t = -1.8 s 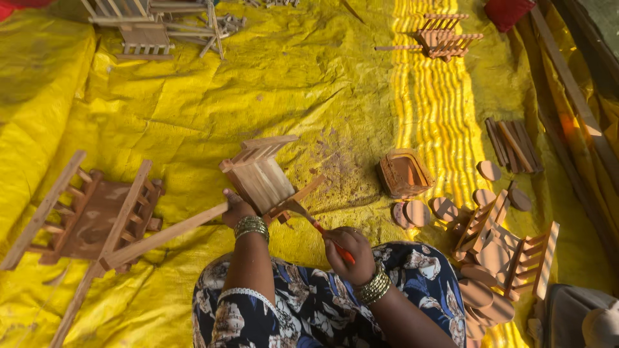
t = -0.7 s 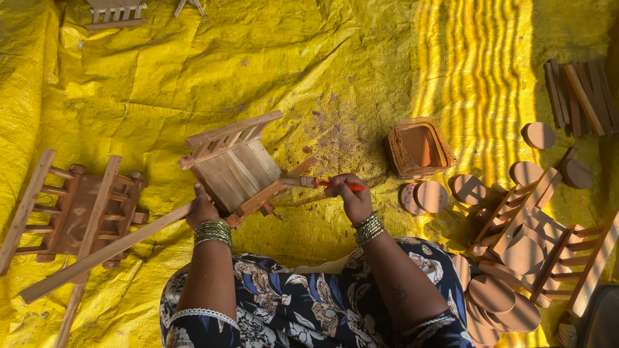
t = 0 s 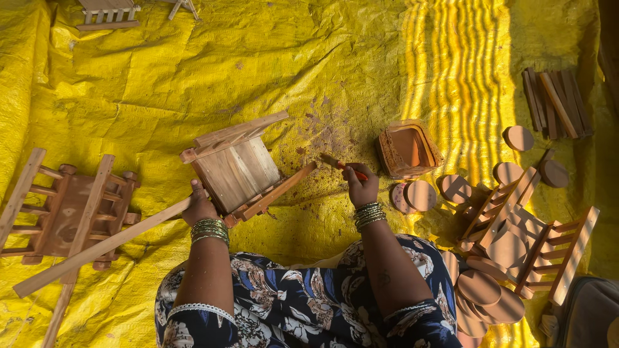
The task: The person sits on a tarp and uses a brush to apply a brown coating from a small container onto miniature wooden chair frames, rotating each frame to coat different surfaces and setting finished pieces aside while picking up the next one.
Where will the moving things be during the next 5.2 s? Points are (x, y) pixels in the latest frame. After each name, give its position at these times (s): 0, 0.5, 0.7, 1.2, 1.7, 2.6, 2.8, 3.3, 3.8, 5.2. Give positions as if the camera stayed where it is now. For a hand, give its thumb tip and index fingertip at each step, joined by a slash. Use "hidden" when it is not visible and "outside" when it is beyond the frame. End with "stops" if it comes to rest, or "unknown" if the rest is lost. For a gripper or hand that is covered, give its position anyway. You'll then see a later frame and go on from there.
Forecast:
miniature wooden cart frame with long pole: (237, 173) (248, 175) (250, 177) (248, 176) (250, 172) (262, 181) (263, 181) (264, 181) (262, 182) (255, 177)
paintbrush with orange handle: (344, 167) (340, 177) (353, 171) (336, 185) (301, 228) (329, 205) (326, 209) (383, 167) (421, 159) (445, 171)
left hand: (193, 176)/(202, 187) (199, 173)/(192, 178) (202, 171)/(198, 178) (202, 172)/(200, 179) (202, 173)/(201, 180) (232, 174)/(232, 178) (234, 175)/(234, 178) (232, 176)/(232, 178) (228, 177)/(227, 181) (216, 172)/(214, 177)
right hand: (348, 167)/(346, 165) (353, 170)/(347, 171) (357, 168)/(354, 168) (332, 184)/(333, 181) (311, 235)/(307, 230) (345, 194)/(338, 200) (343, 194)/(337, 202) (391, 168)/(389, 166) (422, 152)/(425, 155) (466, 165)/(460, 175)

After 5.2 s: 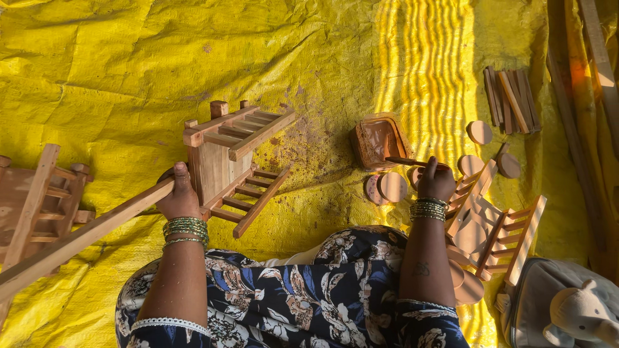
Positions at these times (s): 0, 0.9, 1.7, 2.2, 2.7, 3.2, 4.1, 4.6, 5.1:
miniature wooden cart frame with long pole: (224, 168) (226, 167) (231, 164) (235, 159) (239, 166) (235, 168) (234, 175) stops
paintbrush with orange handle: (414, 162) (418, 162) (405, 178) (419, 163) (407, 167) (284, 195) (282, 201) (312, 178) (325, 164)
left hand: (181, 163)/(179, 168) (182, 160)/(185, 168) (188, 155)/(191, 163) (197, 149)/(200, 157) (204, 153)/(205, 160) (198, 159)/(198, 164) (195, 168)/(194, 171) stops
right hand: (433, 157)/(427, 166) (428, 170)/(429, 167) (406, 192)/(408, 181) (416, 177)/(424, 168) (432, 174)/(421, 173) (305, 174)/(300, 187) (302, 175)/(298, 187) (331, 159)/(326, 170) (341, 151)/(336, 160)

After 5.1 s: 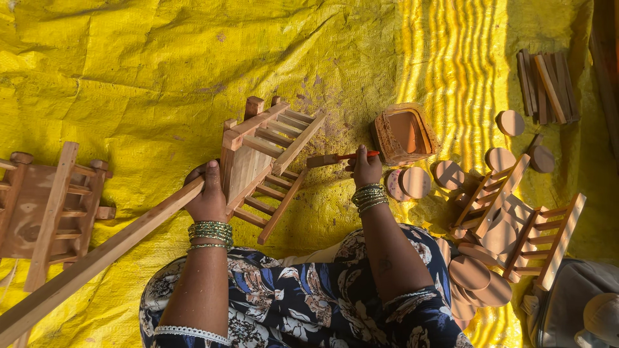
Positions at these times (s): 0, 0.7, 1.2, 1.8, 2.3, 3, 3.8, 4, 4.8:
paintbrush with orange handle: (342, 157) (326, 166) (320, 166) (320, 162) (304, 168) (320, 168) (304, 166) (283, 189) (278, 209)
right hand: (360, 143)/(354, 152) (335, 157)/(334, 159) (325, 162)/(325, 161) (336, 151)/(328, 158) (307, 165)/(307, 163) (329, 170)/(323, 166) (311, 166)/(306, 163) (295, 193)/(290, 190) (302, 206)/(291, 206)

